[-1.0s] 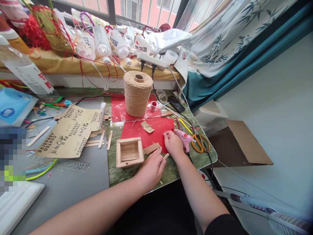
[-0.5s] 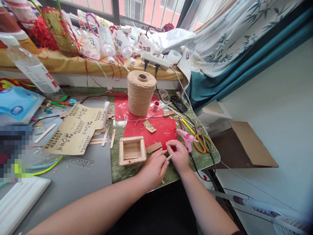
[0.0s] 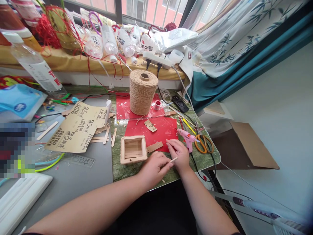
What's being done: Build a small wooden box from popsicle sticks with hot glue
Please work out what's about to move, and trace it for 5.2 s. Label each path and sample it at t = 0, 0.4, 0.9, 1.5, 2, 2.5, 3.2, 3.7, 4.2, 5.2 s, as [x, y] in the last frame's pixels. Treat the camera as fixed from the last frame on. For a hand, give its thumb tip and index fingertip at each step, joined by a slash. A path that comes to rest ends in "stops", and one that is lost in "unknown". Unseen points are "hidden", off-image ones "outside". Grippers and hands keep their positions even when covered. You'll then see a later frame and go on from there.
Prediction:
small wooden popsicle-stick box: [134, 149] [134, 149] [134, 149] [134, 149] [135, 149] [134, 149] [137, 143] [136, 139] [131, 141] [135, 142]
short wooden stick piece: [174, 160] [174, 160] [181, 159] [171, 154] [171, 153] [165, 151] [142, 135] [152, 120] [124, 145] [139, 149]
left hand: [173, 164]/[172, 168] [173, 166]/[173, 168] [176, 172]/[177, 174] [123, 132]/[127, 131] [129, 139]/[136, 137] [128, 139]/[136, 136] [125, 135]/[130, 133] [126, 132]/[130, 129] [124, 130]/[126, 131] [127, 132]/[130, 128]
right hand: [169, 144]/[166, 141] [180, 149]/[173, 152] [186, 149]/[181, 153] [173, 152]/[170, 154] [171, 153]/[169, 154] [165, 154]/[163, 152] [136, 139]/[139, 133] [150, 123]/[148, 118] [127, 146]/[125, 145] [137, 154]/[137, 148]

